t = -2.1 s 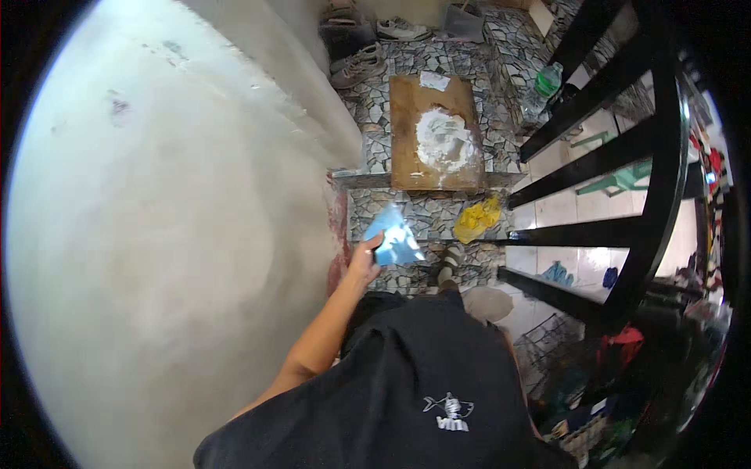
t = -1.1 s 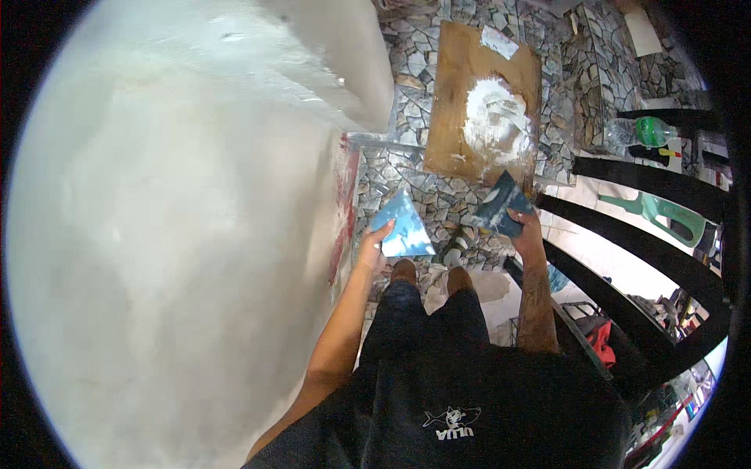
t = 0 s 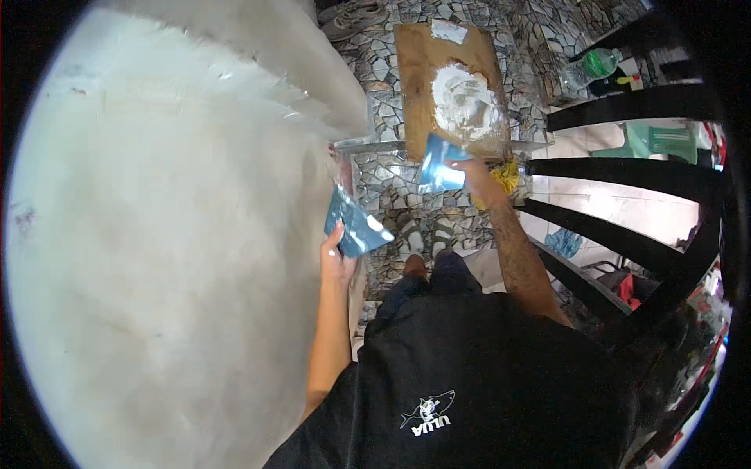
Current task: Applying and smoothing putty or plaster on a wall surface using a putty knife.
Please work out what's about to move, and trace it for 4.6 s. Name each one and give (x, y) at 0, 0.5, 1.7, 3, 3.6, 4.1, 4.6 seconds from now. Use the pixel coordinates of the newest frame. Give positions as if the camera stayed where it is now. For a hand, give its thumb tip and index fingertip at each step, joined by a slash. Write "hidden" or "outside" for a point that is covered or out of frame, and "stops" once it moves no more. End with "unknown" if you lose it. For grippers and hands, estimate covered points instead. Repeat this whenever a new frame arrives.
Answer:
blue steel putty scraper: (354, 226) (378, 256) (376, 236) (353, 284) (355, 283) (354, 285) (342, 271)
dark blue steel putty scraper: (442, 164) (404, 114) (452, 265) (366, 60) (344, 53) (323, 52) (352, 100)
left hand: (341, 226)/(345, 216) (363, 261)/(367, 248) (365, 243)/(372, 217) (339, 291)/(341, 273) (340, 287)/(345, 272) (339, 288)/(348, 271) (325, 281)/(322, 255)
right hand: (450, 172)/(446, 165) (411, 110)/(408, 105) (464, 269)/(441, 259) (362, 54)/(368, 56) (347, 40)/(348, 45) (314, 30)/(315, 32) (373, 73)/(364, 49)

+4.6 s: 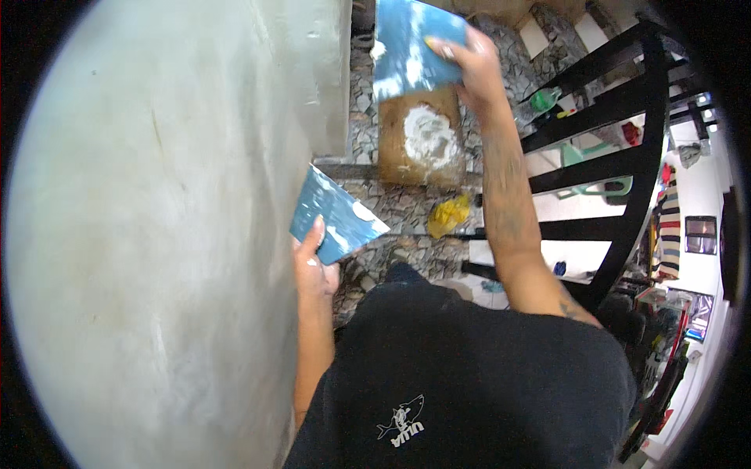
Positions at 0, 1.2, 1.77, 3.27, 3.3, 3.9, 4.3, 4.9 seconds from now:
blue steel putty scraper: (334, 217) (291, 297) (305, 291) (394, 134) (408, 124) (432, 175) (352, 238) (338, 250)
dark blue steel putty scraper: (415, 48) (347, 133) (344, 112) (525, 83) (530, 107) (502, 171) (514, 131) (463, 183)
left hand: (319, 221)/(316, 205) (277, 305)/(279, 284) (290, 298)/(291, 280) (377, 144)/(372, 126) (390, 129)/(384, 112) (424, 175)/(417, 163) (340, 246)/(340, 232) (330, 258)/(330, 240)
right hand: (437, 34)/(428, 30) (350, 126)/(354, 129) (346, 104)/(347, 106) (531, 113)/(542, 100) (541, 148)/(553, 134) (511, 186)/(509, 176) (526, 138)/(525, 122) (487, 175)/(475, 167)

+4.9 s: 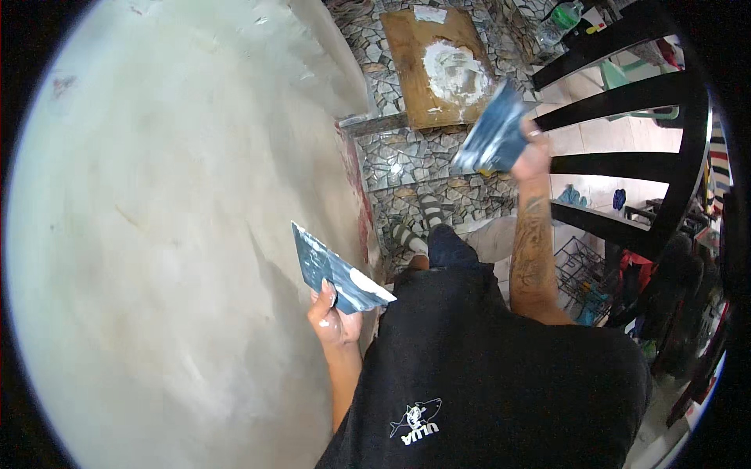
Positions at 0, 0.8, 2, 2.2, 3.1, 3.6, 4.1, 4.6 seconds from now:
blue steel putty scraper: (334, 274) (288, 278) (294, 256) (303, 256) (299, 256) (295, 261) (296, 264) (291, 270)
dark blue steel putty scraper: (495, 135) (377, 138) (364, 121) (378, 118) (360, 112) (352, 105) (339, 99) (333, 90)
left hand: (325, 286)/(325, 264) (305, 301)/(279, 256) (285, 258)/(287, 241) (292, 259)/(294, 240) (292, 264)/(290, 239) (286, 266)/(285, 243) (286, 269)/(284, 248) (280, 276)/(281, 253)
right hand: (525, 119)/(507, 110) (372, 148)/(383, 135) (363, 116)/(365, 119) (366, 120)/(379, 121) (341, 115)/(368, 115) (330, 111)/(358, 106) (319, 106)/(350, 98) (305, 100)/(337, 91)

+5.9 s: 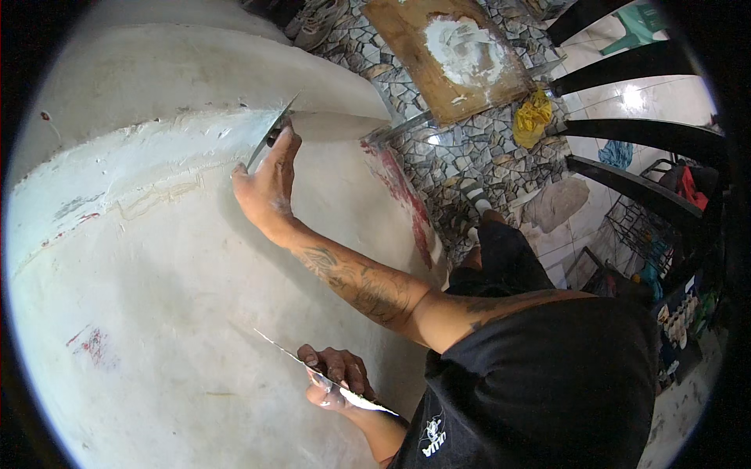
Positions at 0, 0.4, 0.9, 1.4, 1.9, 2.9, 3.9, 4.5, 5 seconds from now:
blue steel putty scraper: (329, 380) (330, 376) (386, 325) (474, 257) (487, 246) (502, 257) (509, 249) (504, 250) (508, 239)
dark blue steel putty scraper: (271, 135) (269, 155) (523, 306) (537, 181) (515, 171) (395, 114) (386, 114) (370, 122) (372, 121)
left hand: (331, 387)/(311, 359) (327, 389)/(311, 360) (377, 344)/(362, 310) (456, 272)/(454, 239) (478, 249)/(478, 236) (499, 260)/(500, 259) (503, 258)/(509, 259) (503, 263)/(506, 261) (506, 244)/(510, 238)
right hand: (245, 166)/(285, 125) (267, 193)/(271, 157) (517, 323)/(506, 313) (546, 211)/(536, 183) (524, 182)/(524, 161) (405, 123)/(396, 110) (387, 118)/(383, 115) (373, 129)/(372, 123) (375, 128)/(369, 121)

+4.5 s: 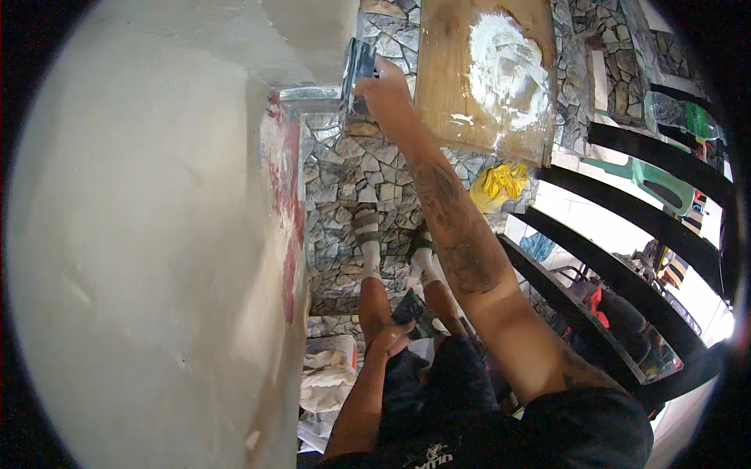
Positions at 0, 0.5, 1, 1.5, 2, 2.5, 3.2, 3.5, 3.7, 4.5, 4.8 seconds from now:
blue steel putty scraper: (414, 315) (428, 308) (433, 296) (513, 218) (558, 232) (543, 228) (486, 168) (483, 165) (486, 167) (492, 162) (524, 131)
dark blue steel putty scraper: (358, 73) (378, 70) (482, 106) (608, 232) (564, 192) (531, 168) (518, 100) (511, 85) (510, 102) (526, 93) (587, 130)
left hand: (410, 332)/(412, 328) (425, 314)/(429, 306) (431, 312)/(425, 315) (511, 224)/(502, 199) (556, 239)/(545, 217) (539, 234)/(535, 218) (485, 172)/(477, 163) (482, 172)/(475, 162) (483, 176)/(478, 166) (488, 166)/(484, 158) (518, 129)/(512, 120)
right hand: (356, 85)/(357, 77) (375, 83)/(371, 66) (499, 143)/(495, 106) (605, 254)/(615, 242) (526, 264)/(530, 238) (533, 181)/(532, 159) (525, 124)/(513, 108) (518, 103)/(507, 88) (519, 117)/(504, 104) (540, 119)/(523, 99) (593, 150)/(593, 123)

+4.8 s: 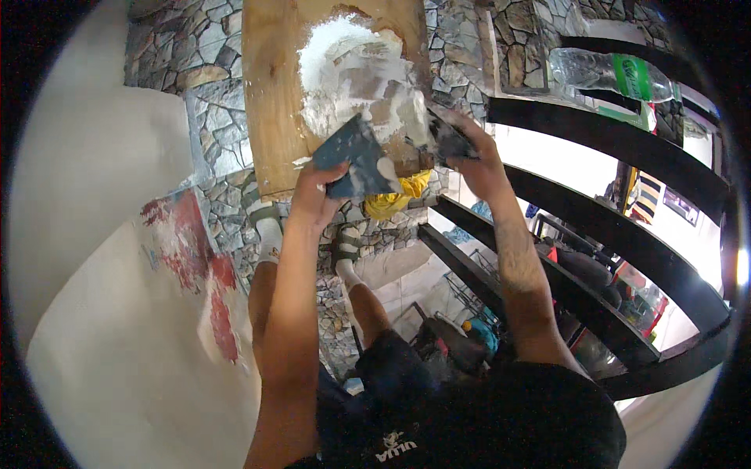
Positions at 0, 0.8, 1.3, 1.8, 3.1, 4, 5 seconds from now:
blue steel putty scraper: (357, 161) (472, 350) (467, 299) (374, 244) (497, 409) outside (406, 426)
dark blue steel putty scraper: (437, 132) (557, 360) (470, 232) (436, 195) (593, 314) outside (479, 414)
left hand: (344, 166)/(343, 152) (475, 390)/(472, 319) (438, 330)/(430, 267) (375, 183)/(369, 189) (490, 430)/(485, 395) outside (392, 432)/(399, 415)
right hand: (451, 153)/(442, 122) (512, 375)/(576, 377) (468, 256)/(476, 218) (470, 232)/(425, 179) (574, 340)/(610, 300) outside (482, 417)/(473, 413)

